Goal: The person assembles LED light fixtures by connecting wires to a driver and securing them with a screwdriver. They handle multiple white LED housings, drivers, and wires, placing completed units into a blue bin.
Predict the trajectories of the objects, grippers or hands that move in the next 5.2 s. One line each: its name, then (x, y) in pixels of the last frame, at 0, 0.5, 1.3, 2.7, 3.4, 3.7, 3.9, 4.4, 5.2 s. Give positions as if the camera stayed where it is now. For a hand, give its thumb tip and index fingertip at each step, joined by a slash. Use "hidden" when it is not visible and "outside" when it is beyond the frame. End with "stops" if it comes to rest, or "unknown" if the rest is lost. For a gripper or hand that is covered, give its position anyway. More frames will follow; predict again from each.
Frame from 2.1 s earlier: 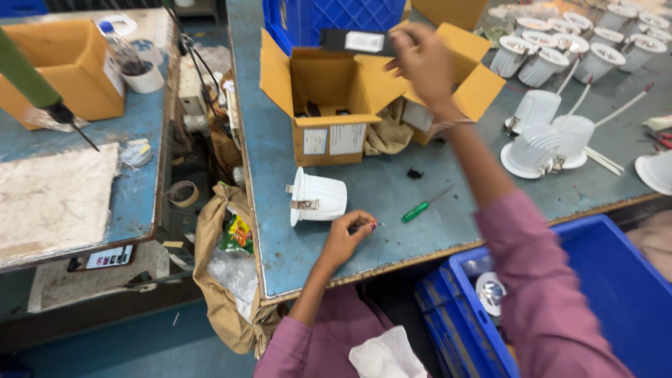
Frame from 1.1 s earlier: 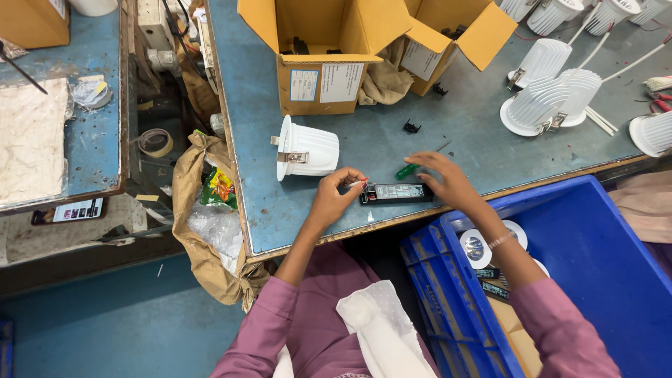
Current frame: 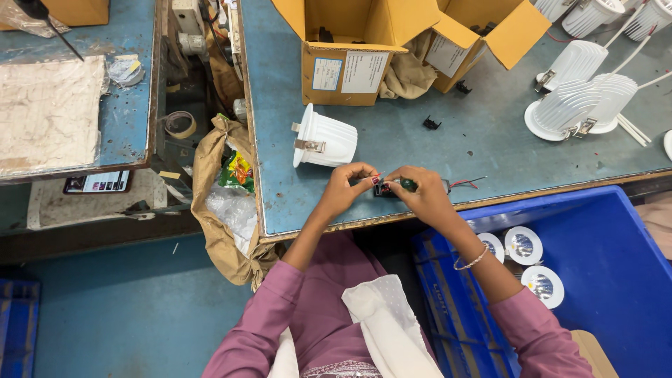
green-handled screwdriver: (410, 185) (472, 149) (426, 169) (414, 169) stops
right hand: (387, 184)/(389, 179) (455, 128)/(456, 128) (470, 134)/(456, 170) (454, 137)/(445, 172) (455, 140)/(449, 174) (453, 142)/(449, 175) (453, 143)/(450, 176) (445, 141)/(447, 172) (451, 141)/(450, 172)

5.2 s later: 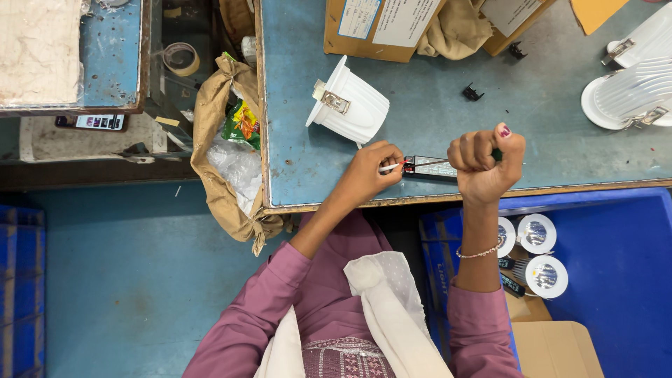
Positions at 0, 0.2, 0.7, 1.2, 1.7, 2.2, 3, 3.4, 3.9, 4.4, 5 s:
right hand: (507, 130)/(495, 166) (510, 129)/(497, 166) (510, 130)/(497, 165) (509, 132)/(496, 166) (514, 137)/(499, 172) (501, 136)/(492, 171) (488, 135)/(485, 168) (488, 134)/(484, 168) (481, 135)/(480, 170) stops

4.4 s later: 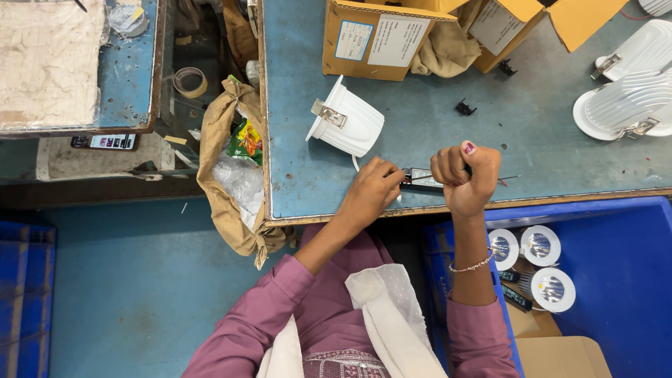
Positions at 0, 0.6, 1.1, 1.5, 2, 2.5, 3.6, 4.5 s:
green-handled screwdriver: (440, 174) (439, 176) (441, 175) (443, 175) (445, 154) (470, 159) stops
small black plastic end cap: (465, 108) (465, 108) (465, 108) (465, 108) (465, 108) (463, 108) (434, 120) (423, 147)
left hand: (398, 188)/(402, 176) (395, 185)/(396, 177) (395, 186)/(397, 177) (400, 182)/(403, 176) (396, 183)/(397, 178) (392, 187)/(389, 182) stops
right hand: (469, 147)/(469, 181) (471, 150)/(470, 184) (472, 150)/(472, 183) (477, 147)/(474, 180) (426, 149)/(442, 158) (459, 101)/(474, 103) (432, 126)/(445, 115) (424, 158)/(420, 139)

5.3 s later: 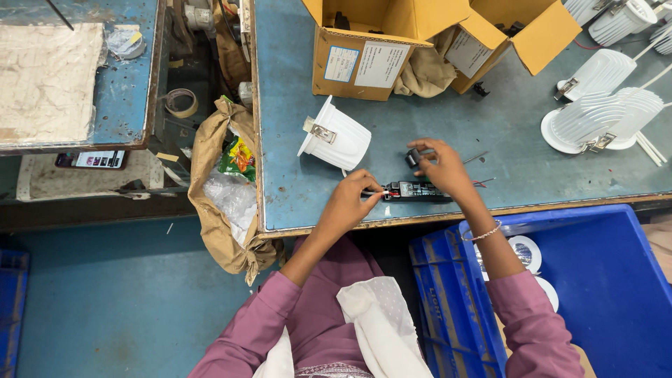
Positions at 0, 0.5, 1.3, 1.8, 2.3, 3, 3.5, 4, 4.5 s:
black rectangular LED driver: (418, 191) (418, 191) (412, 192) (418, 186) (410, 188) (413, 192) (412, 193) (414, 194) (409, 205)
small black plastic end cap: (414, 158) (397, 178) (393, 189) (384, 184) (385, 185) (389, 189) (389, 191) (392, 193) (387, 210)
left hand: (381, 194)/(380, 191) (381, 195)/(379, 190) (379, 192)/(376, 190) (391, 196)/(383, 179) (394, 195)/(385, 181) (399, 202)/(391, 182) (398, 205)/(388, 186) (275, 126)/(312, 142) (300, 145)/(306, 144)
right hand: (419, 163)/(409, 147) (402, 189)/(396, 167) (395, 200)/(391, 178) (393, 199)/(389, 181) (409, 204)/(418, 174) (412, 205)/(420, 178) (413, 206)/(421, 181) (414, 208)/(424, 181) (416, 217)/(421, 194)

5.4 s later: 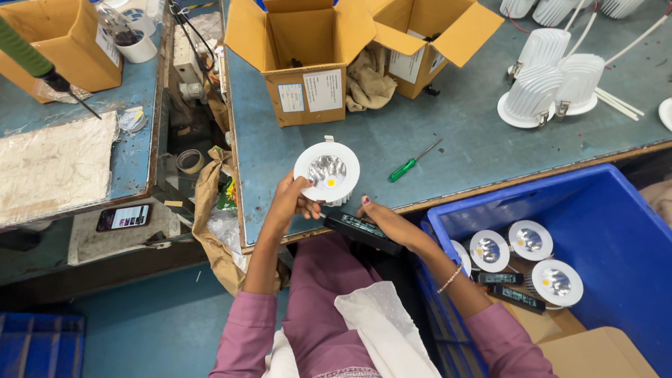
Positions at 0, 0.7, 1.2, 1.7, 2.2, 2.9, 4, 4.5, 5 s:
black rectangular LED driver: (362, 231) (412, 266) (448, 292) (478, 297) (501, 301) (537, 305) (519, 263) stops
white finned LED housing with cable: (327, 174) (377, 214) outside (607, 301) (536, 292) (630, 285) (516, 297) (515, 298) (499, 294)
left hand: (308, 182)/(315, 176) (353, 232)/(354, 204) (502, 270)/(499, 233) (367, 193)/(376, 191) (329, 184)/(334, 185) (335, 188)/(340, 185) (333, 187)/(339, 185) (335, 184)/(341, 182) (338, 183)/(344, 180)
right hand: (368, 198)/(357, 217) (418, 248)/(409, 200) outside unknown

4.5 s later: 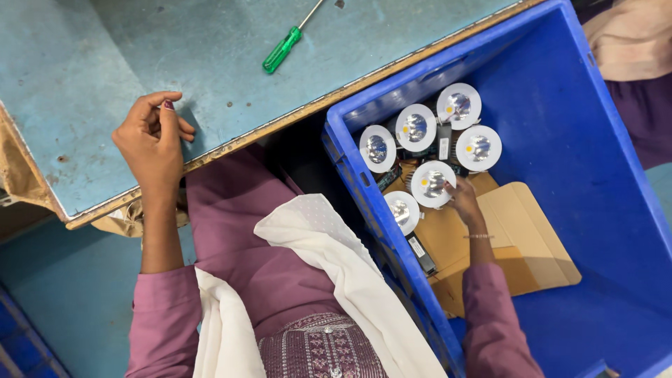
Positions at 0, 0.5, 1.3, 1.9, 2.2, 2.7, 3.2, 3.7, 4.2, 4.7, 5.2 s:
white finned LED housing with cable: (434, 184) (413, 193) stops
white finned LED housing with cable: hidden outside outside (50, 110) (46, 124) (51, 63) (38, 29) (3, 54) (38, 30) (29, 39) (29, 39)
left hand: (167, 103)/(178, 97) (168, 103)/(179, 95) (166, 105)/(172, 97) (108, 154)/(12, 75) (43, 152)/outside (36, 82)/outside outside (182, 72)/(177, 42) (181, 69)/(183, 57) (177, 66)/(179, 64) (188, 70)/(191, 63)
right hand: (443, 182)/(440, 177) (450, 164)/(453, 153) outside (143, 64)/(173, 35) (152, 40)/(149, 35) (201, 39)/(198, 36) (209, 55)/(210, 39) (205, 57)/(207, 43) (195, 62)/(194, 55) (205, 66)/(202, 64) (179, 80)/(172, 66)

